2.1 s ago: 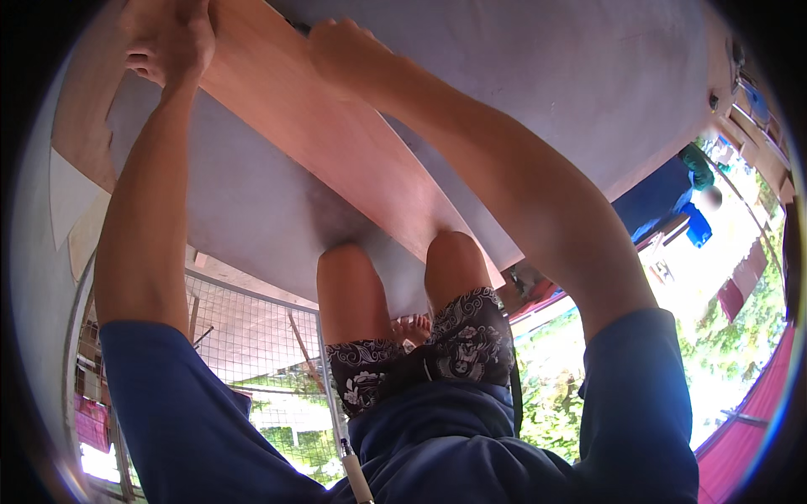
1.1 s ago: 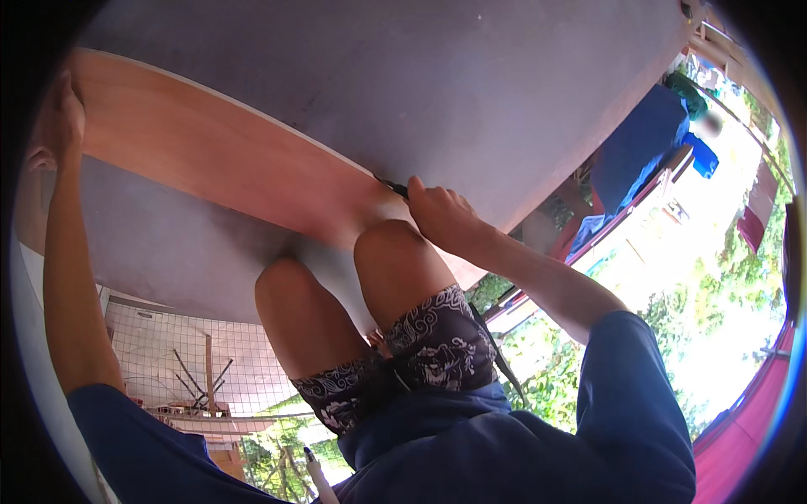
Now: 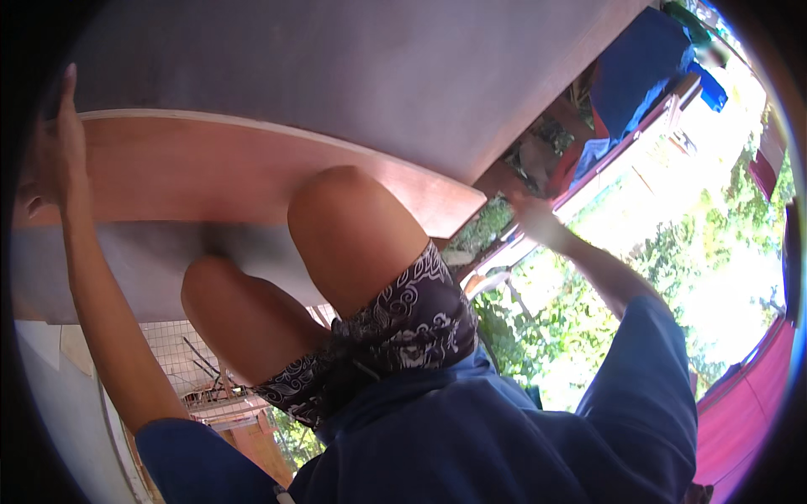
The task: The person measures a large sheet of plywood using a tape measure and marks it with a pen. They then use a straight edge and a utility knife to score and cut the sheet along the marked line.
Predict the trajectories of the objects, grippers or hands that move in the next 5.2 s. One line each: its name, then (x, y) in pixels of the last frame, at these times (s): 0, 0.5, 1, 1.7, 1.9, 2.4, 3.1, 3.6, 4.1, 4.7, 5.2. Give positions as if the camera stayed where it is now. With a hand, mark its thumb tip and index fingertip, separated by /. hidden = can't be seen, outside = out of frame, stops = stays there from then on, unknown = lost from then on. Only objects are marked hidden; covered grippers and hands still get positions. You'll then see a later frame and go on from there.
black and gray utility knife: hidden (475, 166) hidden hidden hidden hidden (470, 51) (431, 42) (437, 34) (442, 34) (450, 68)
right hand: (500, 204)/(502, 196) (471, 174)/(476, 164) unknown

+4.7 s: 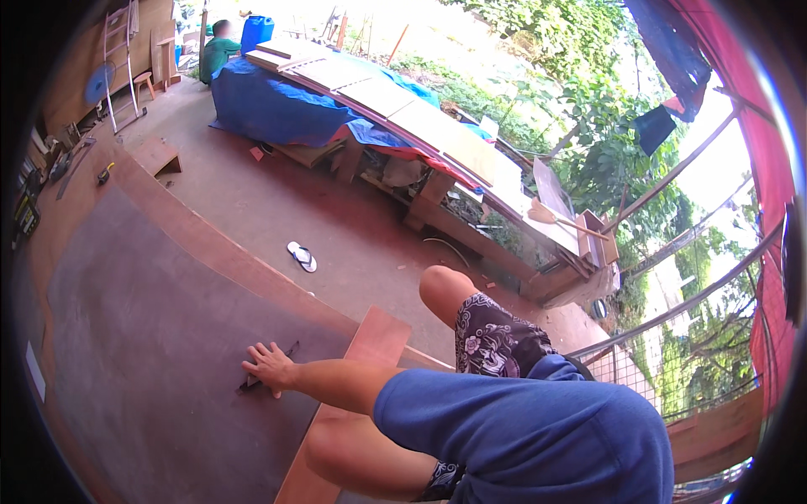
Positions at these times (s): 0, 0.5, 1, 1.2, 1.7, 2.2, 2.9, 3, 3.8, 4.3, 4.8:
long reddish wooden straight-edge plank: (328, 435) (328, 435) (328, 435) (328, 435) (328, 435) (323, 460) (336, 433) (378, 404) (240, 395) (195, 374) (203, 363)
rectangular gray-brown sheet piece: (397, 489) (397, 489) (397, 489) (397, 489) (397, 489) (397, 489) (397, 489) (397, 489) (397, 489) (397, 489) (375, 464)
left hand: outside outside outside outside (597, 388)/(608, 395) (548, 269)/(549, 272) (492, 313)/(491, 320) (477, 332)/(462, 343) (262, 361)/(266, 382) (372, 443)/(394, 464) (450, 454)/(473, 457)
right hand: (280, 397)/(246, 364) (299, 317)/(301, 285) (303, 327)/(304, 296) (302, 325)/(301, 294) (344, 334)/(312, 318) (367, 333)/(361, 337) (399, 305)/(386, 322) (432, 281)/(425, 295) (338, 228)/(319, 240) (277, 234)/(281, 242) (316, 284)/(309, 280)

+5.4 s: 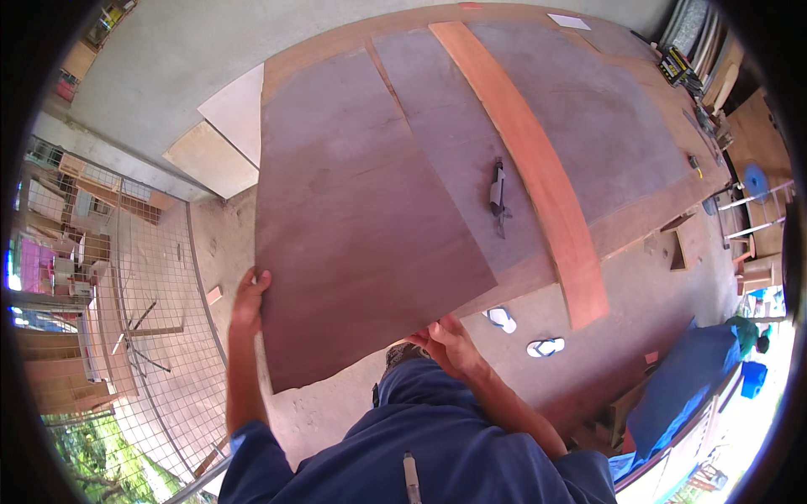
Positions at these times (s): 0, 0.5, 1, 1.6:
rectangular gray-brown sheet piece: (353, 220) (439, 402) (465, 447) (503, 409)
left hand: (268, 268)/(265, 262) (341, 328)/(363, 314) (353, 301)/(371, 293) (369, 290)/(382, 275)
right hand: (432, 321)/(416, 301) (526, 361)/(527, 332) (562, 466)/(567, 449) (534, 479)/(537, 475)

